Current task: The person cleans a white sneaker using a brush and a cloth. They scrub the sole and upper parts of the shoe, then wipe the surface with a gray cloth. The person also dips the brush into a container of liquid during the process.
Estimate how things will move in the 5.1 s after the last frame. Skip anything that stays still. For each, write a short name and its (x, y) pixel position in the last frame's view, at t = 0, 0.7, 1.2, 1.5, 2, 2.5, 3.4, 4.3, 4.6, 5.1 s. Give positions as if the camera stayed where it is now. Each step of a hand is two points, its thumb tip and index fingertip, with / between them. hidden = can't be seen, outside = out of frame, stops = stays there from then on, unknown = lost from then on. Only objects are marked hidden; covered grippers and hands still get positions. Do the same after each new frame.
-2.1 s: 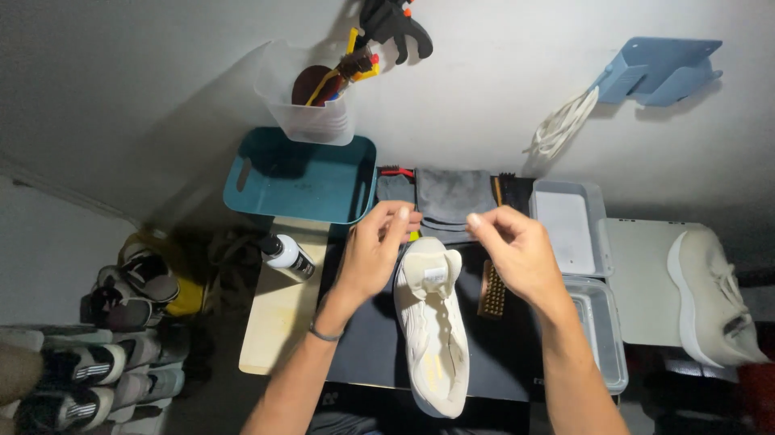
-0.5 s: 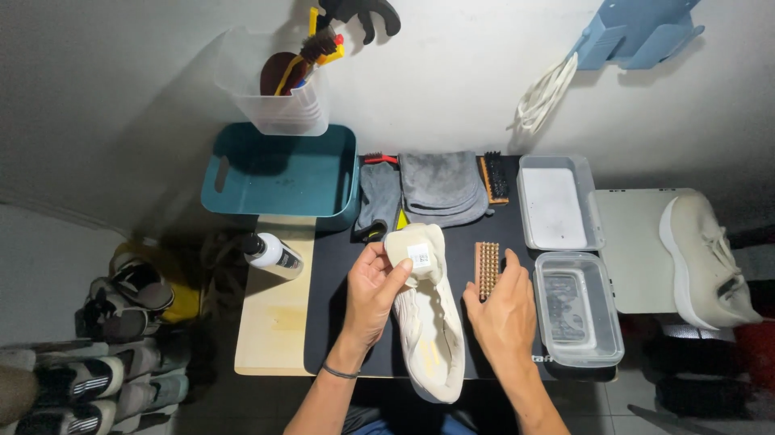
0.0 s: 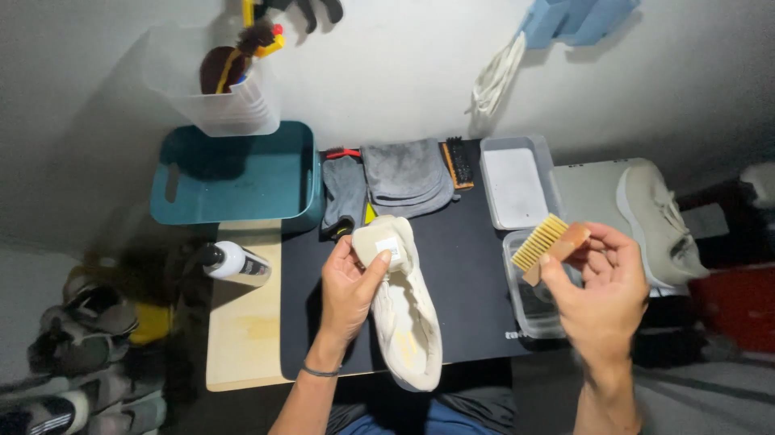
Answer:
white unlaced sneaker: (402, 302) (410, 299) (409, 301) (405, 301) (406, 301) (402, 303) (383, 313) stops
wooden brush with pale bristles: (549, 248) (537, 269) (535, 266) (555, 267) (538, 272) (549, 272) (397, 244) (398, 234) (368, 266) (379, 247)
left hand: (387, 256)/(377, 238) (394, 252)/(380, 240) (390, 251)/(378, 239) (383, 250)/(378, 234) (384, 255)/(381, 232) (379, 255)/(379, 235) (375, 262)/(383, 229) (378, 272)/(382, 232) (371, 278)/(375, 231) (373, 277)/(373, 231)
right hand: (548, 256)/(586, 228) (532, 268)/(549, 253) (531, 271)/(543, 256) (555, 265)/(577, 246) (531, 276)/(542, 266) (544, 275)/(558, 264) (388, 270)/(395, 240) (392, 259)/(402, 234) (365, 310)/(361, 286) (380, 273)/(378, 253)

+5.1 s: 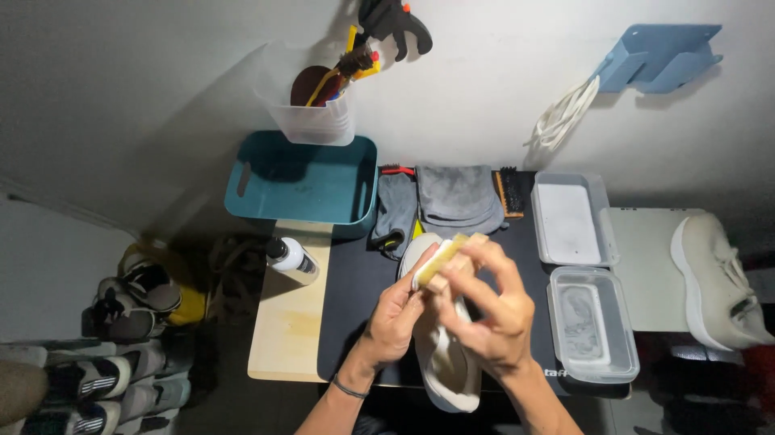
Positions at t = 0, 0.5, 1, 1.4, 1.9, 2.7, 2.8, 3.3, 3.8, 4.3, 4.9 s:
wooden brush with pale bristles: (446, 262) (468, 246) (462, 248) (456, 248) (461, 245) (431, 271) (452, 260) (451, 259) (437, 264) (428, 262) (436, 254)
left hand: (431, 291)/(435, 247) (434, 288)/(438, 246) (429, 289)/(432, 246) (421, 289)/(426, 244) (423, 288)/(429, 246) (410, 282)/(425, 246) (408, 277)/(422, 244) (404, 272)/(422, 240) (406, 271)/(424, 240) (405, 270)/(427, 243) (408, 278)/(428, 246)
right hand: (442, 287)/(445, 268) (460, 267)/(467, 246) (454, 268)/(464, 245) (447, 262)/(452, 244) (452, 264)/(458, 244) (415, 316)/(416, 295) (440, 280)/(447, 261) (436, 282)/(444, 264) (424, 293)/(430, 271) (402, 302)/(408, 286) (431, 280)/(431, 262)

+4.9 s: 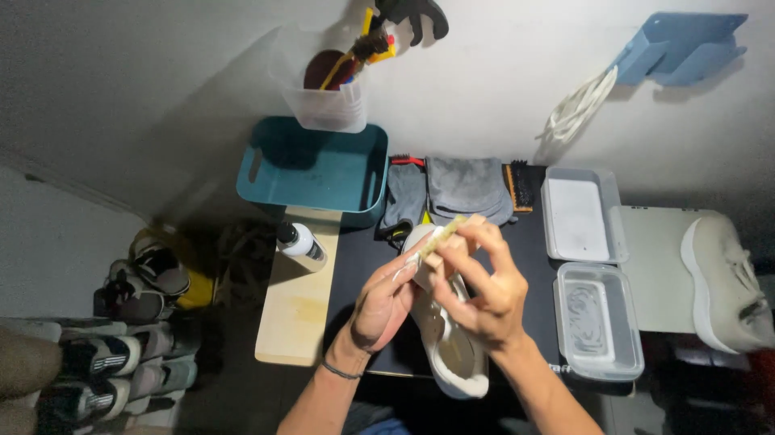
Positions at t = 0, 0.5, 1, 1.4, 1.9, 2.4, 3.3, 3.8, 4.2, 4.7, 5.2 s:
wooden brush with pale bristles: (446, 240) (437, 254) (434, 252) (460, 236) (440, 249) (426, 266) (434, 265) (426, 265) (440, 239) (435, 249) (431, 249)
left hand: (416, 264)/(437, 234) (415, 266)/(435, 233) (412, 264)/(431, 235) (407, 263)/(428, 235) (435, 278)/(432, 235) (412, 274)/(430, 234) (403, 257)/(421, 229) (405, 263)/(425, 234) (410, 255)/(429, 228) (412, 291)/(424, 232) (417, 276)/(423, 238)
right hand: (440, 266)/(441, 248) (430, 292)/(432, 265) (415, 302)/(419, 278) (453, 254)/(461, 233) (434, 278)/(440, 255) (418, 307)/(422, 280) (421, 297)/(429, 271) (410, 301)/(411, 281) (428, 266)/(434, 244) (425, 277)/(434, 250) (431, 278)/(433, 257)

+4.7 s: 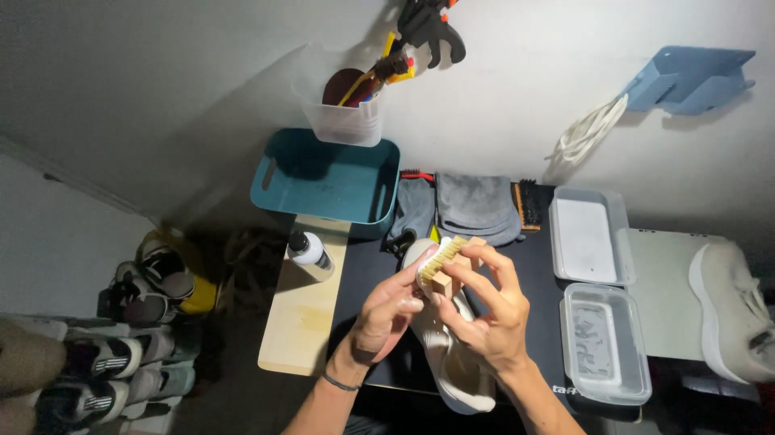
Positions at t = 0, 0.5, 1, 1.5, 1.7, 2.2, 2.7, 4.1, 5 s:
wooden brush with pale bristles: (448, 263) (444, 263) (460, 252) (470, 248) (450, 260) (459, 256) (462, 260) (459, 266) (446, 278)
left hand: (423, 305)/(436, 246) (428, 290)/(435, 252) (427, 290)/(433, 253) (422, 291)/(427, 253) (423, 288)/(432, 252) (421, 287)/(434, 250) (414, 283)/(430, 248) (428, 285)/(441, 253) (438, 299)/(451, 254)
right hand: (437, 290)/(447, 265) (443, 292)/(446, 271) (459, 269)/(462, 249) (461, 268)/(472, 246) (452, 284)/(449, 267) (456, 276)/(452, 263) (454, 275)/(453, 271) (456, 277)/(463, 262) (430, 311)/(446, 287)

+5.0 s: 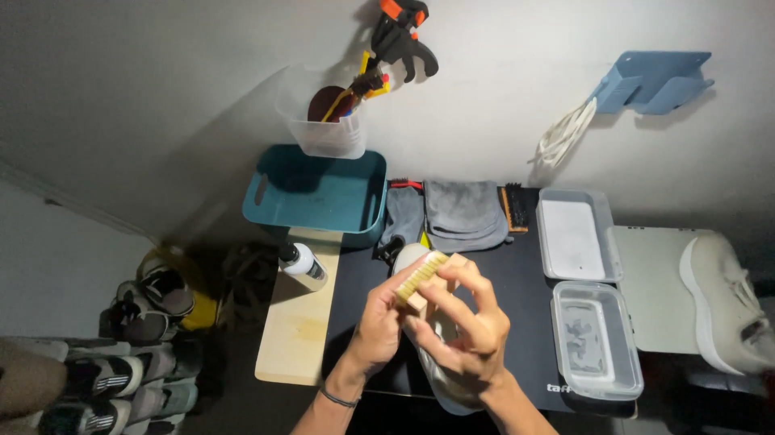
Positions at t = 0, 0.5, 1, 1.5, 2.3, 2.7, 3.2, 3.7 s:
wooden brush with pale bristles: (426, 279) (452, 265) (430, 281) (430, 281) (445, 263) (427, 289) (430, 284) (444, 276)
left hand: (423, 301)/(434, 256) (416, 288)/(421, 258) (437, 312)/(436, 252) (438, 312)/(436, 255) (424, 303)/(438, 254) (440, 326)/(434, 257) (441, 317)/(436, 253) (428, 302)/(440, 258)
right hand: (412, 312)/(426, 288) (453, 272)/(460, 252) (423, 322)/(424, 295) (425, 319)/(423, 297) (444, 282)/(445, 266) (419, 335)/(418, 309) (425, 325)/(426, 304) (440, 303)/(443, 281)

